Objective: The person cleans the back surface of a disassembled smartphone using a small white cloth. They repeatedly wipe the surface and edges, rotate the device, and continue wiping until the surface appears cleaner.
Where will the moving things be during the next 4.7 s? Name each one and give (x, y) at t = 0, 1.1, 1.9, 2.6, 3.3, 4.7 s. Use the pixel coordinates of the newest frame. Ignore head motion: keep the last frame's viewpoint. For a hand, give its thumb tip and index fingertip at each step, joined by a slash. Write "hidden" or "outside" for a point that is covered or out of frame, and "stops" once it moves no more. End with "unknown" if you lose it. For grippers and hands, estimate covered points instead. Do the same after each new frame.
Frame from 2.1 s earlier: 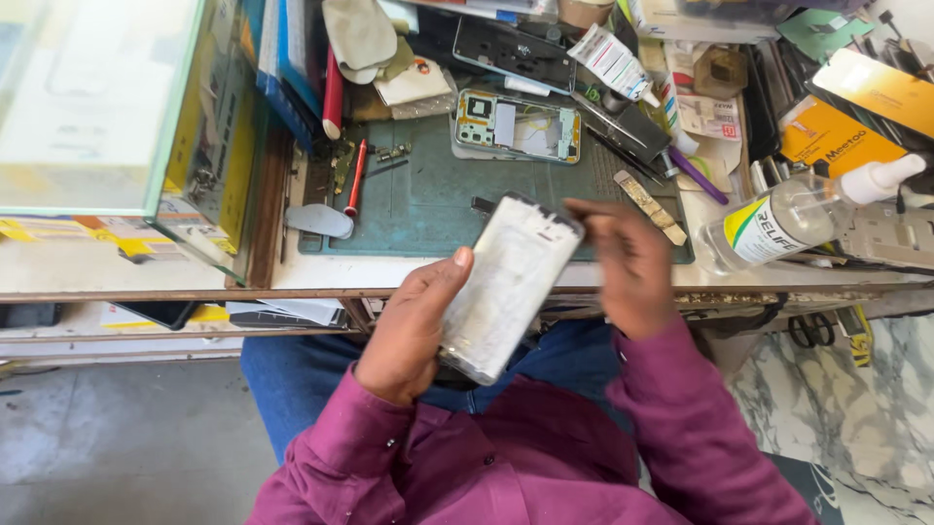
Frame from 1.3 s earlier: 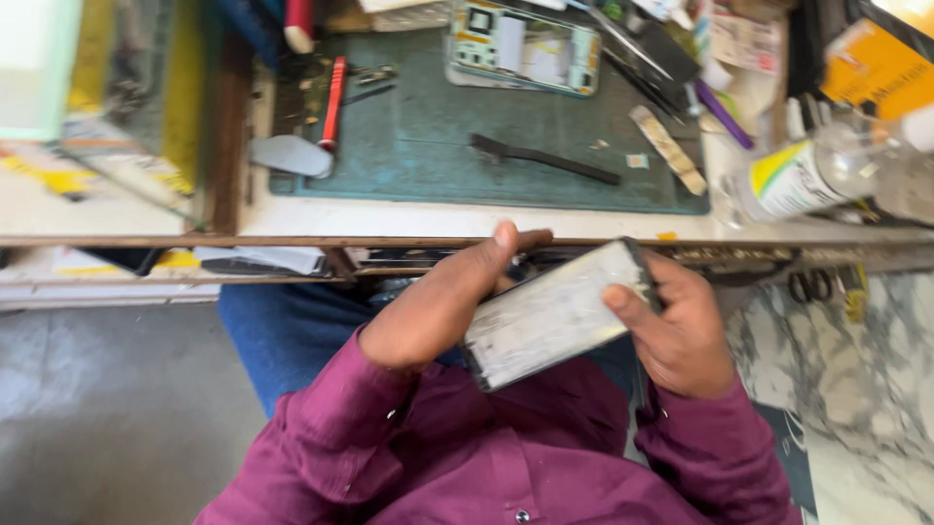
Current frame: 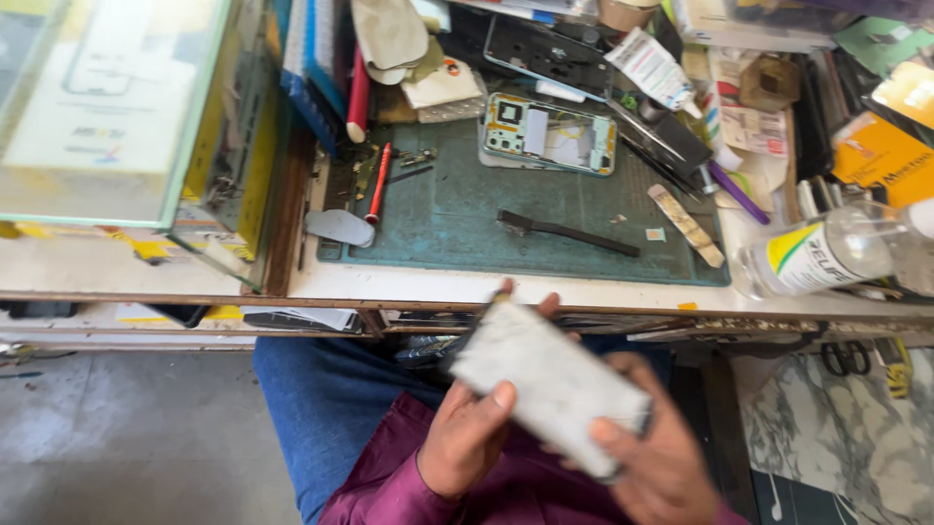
smartphone display frame with silver surface: (549, 386) (516, 461) (522, 471) (522, 475) (528, 475) (476, 444)
black cleaning brush: (569, 233) (514, 388) (532, 391) (585, 287) (586, 375) hidden
left hand: (504, 386)/(506, 287) (529, 451)/(560, 409) (544, 468)/(569, 422) (540, 475)/(568, 366) (550, 479)/(559, 354) (469, 391)/(489, 322)
right hand: (593, 429)/(596, 367) (538, 380)/(534, 374) (551, 370)/(552, 356) (583, 296)/(586, 284) (590, 372)/(612, 353) (672, 127)/(657, 114)

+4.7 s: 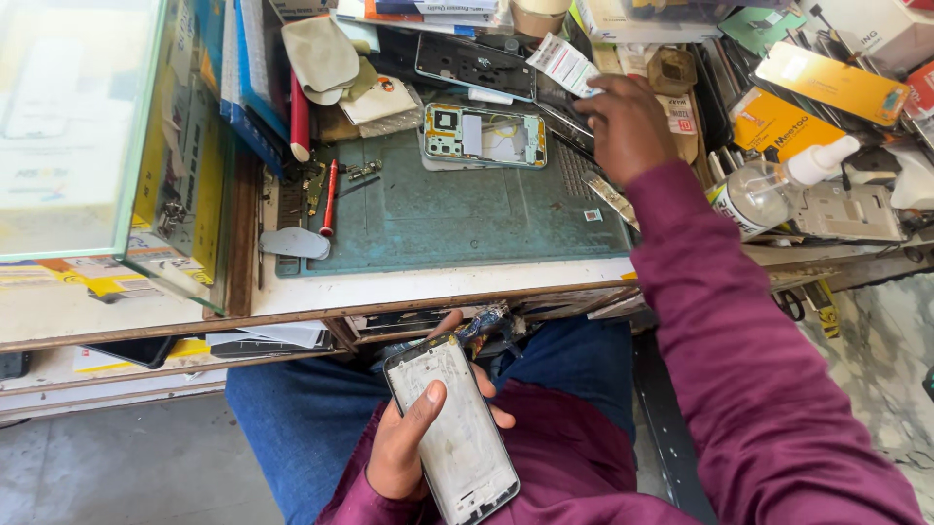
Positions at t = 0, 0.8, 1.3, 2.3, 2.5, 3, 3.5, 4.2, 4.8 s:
smartphone display frame with silver surface: (451, 432) (443, 417) (447, 417) (461, 413) (461, 415) (465, 417) (465, 410) (453, 372) (492, 387)
left hand: (436, 381)/(452, 318) (422, 368)/(440, 318) (422, 369)/(442, 319) (467, 386)/(466, 325) (462, 387)/(465, 324) (455, 386)/(472, 322) (459, 382)/(466, 320) (447, 358)/(434, 298) (450, 403)/(474, 351)
right hand: (595, 118)/(580, 108) (620, 200)/(615, 181) (614, 190)/(610, 177) (555, 212)/(561, 208) (557, 217)/(562, 208) (555, 230)/(566, 225) (558, 232)/(568, 227) (538, 381)/(531, 380) (562, 353)/(558, 346)

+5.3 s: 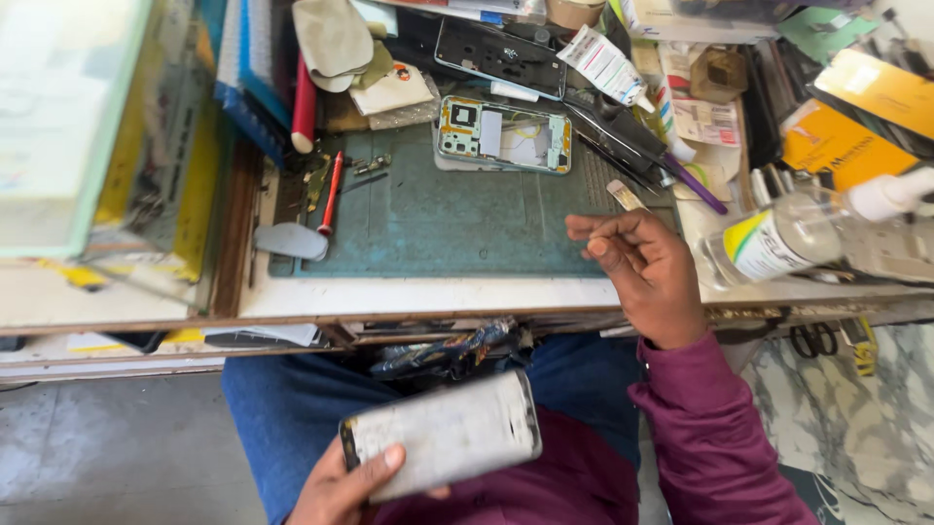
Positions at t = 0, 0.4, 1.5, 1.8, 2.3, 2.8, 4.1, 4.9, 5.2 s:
smartphone display frame with silver surface: (442, 435) (521, 391) (498, 306) (488, 312) (487, 317) (477, 313) (485, 303) (481, 295) (483, 307)
left hand: (398, 446)/(428, 408) (481, 396)/(515, 370) (448, 320)/(475, 286) (450, 328)/(478, 298) (472, 341)/(483, 305) (455, 334)/(472, 304) (498, 362)/(497, 309) (493, 359)/(491, 312) (491, 356)/(492, 310)
right hand: (596, 245)/(596, 240) (635, 237)/(633, 233) (588, 259)/(592, 243) (606, 255)/(611, 237) (562, 286)/(568, 242) (548, 293)/(548, 264) (434, 346)/(440, 334) (425, 353)/(429, 341) (433, 350)/(433, 337)

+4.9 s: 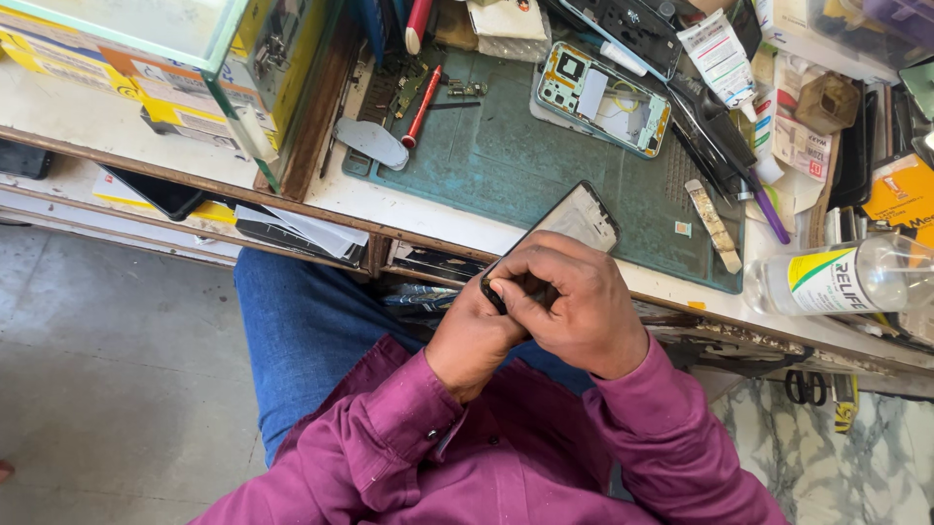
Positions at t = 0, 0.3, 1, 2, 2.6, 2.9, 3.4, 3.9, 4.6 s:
smartphone display frame with silver surface: (550, 251) (551, 263) (555, 265) (558, 267) (556, 272) (550, 294) (537, 329) (514, 378) (514, 377)
left hand: (545, 315)/(555, 270) (548, 311)/(557, 268) (539, 314)/(546, 262) (540, 307)/(556, 266) (538, 309)/(551, 271) (543, 326)/(559, 288) (533, 359)/(542, 340) (504, 411)/(517, 400) (512, 409)/(525, 404)
right hand: (498, 287)/(505, 275) (505, 286)/(508, 274) (502, 274)/(506, 261) (500, 265)/(510, 259) (493, 280)/(496, 270) (521, 268)/(522, 258) (516, 316)/(516, 304) (488, 366)/(492, 353) (487, 348)/(495, 339)

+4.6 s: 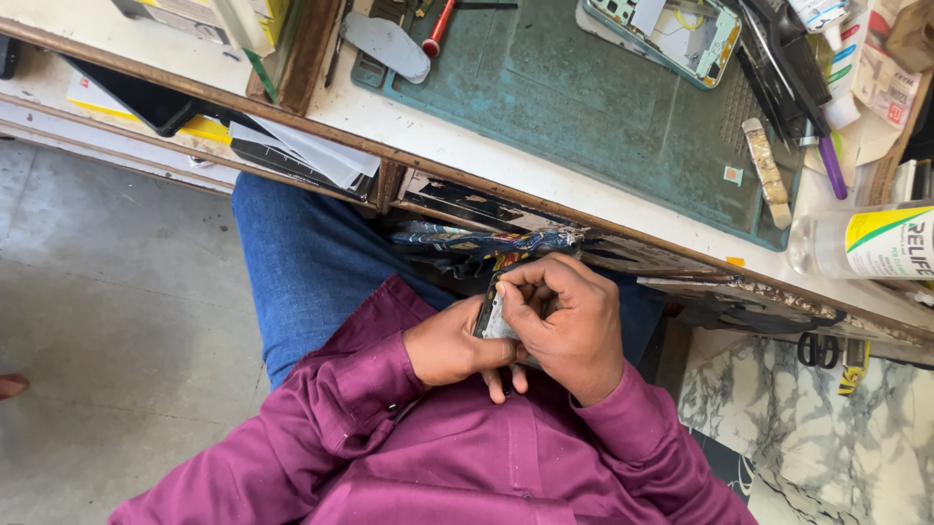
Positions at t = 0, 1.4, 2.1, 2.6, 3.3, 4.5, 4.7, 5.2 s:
smartphone display frame with silver surface: (525, 321) (563, 327) (638, 70) (633, 74) (621, 72) (609, 76) (617, 80) (619, 103)
left hand: (521, 353)/(534, 349) (536, 209)/(615, 278) outside/(688, 11) outside/(684, 15) outside outside outside outside/(680, 36)
right hand: (501, 288)/(511, 279) (603, 232)/(606, 223) (625, 144)/(634, 126) (580, 139)/(592, 123) (585, 109)/(596, 99) (587, 131)/(600, 120) (587, 147)/(591, 132) (625, 135)/(633, 125)

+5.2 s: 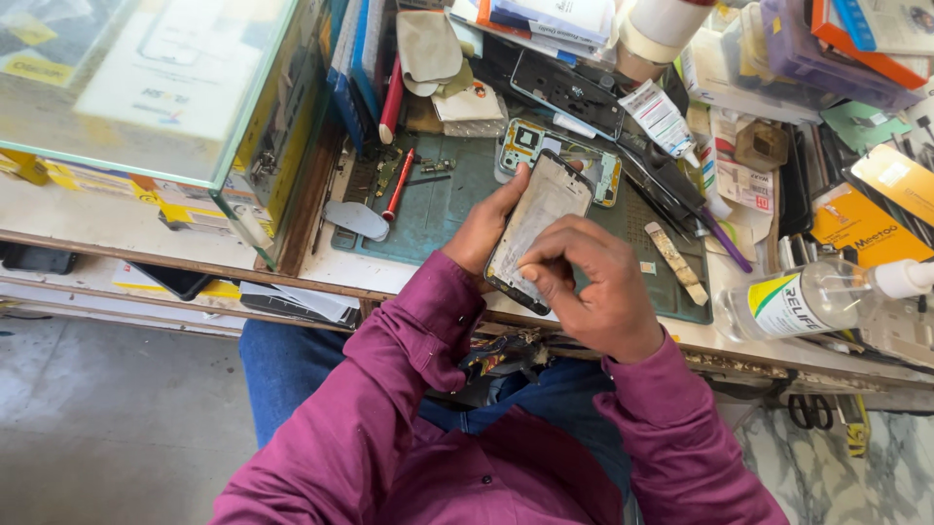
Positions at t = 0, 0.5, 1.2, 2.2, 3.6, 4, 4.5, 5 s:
smartphone display frame with silver surface: (539, 232) (534, 224) (535, 225) (544, 237) (516, 241) (518, 241) (517, 244) (513, 236)
left hand: (516, 165)/(570, 181) (512, 163)/(564, 171) (487, 157)/(557, 180) (513, 167)/(572, 199) (466, 209)/(541, 193) (471, 212)/(540, 195) (466, 216)/(529, 195) (464, 214)/(535, 203)
right hand: (526, 269)/(528, 263) (500, 273)/(507, 264) (517, 225)/(528, 223) (554, 149)/(565, 157) (498, 200)/(507, 200) (514, 190)/(521, 194) (522, 187)/(529, 192) (496, 211)/(500, 204)

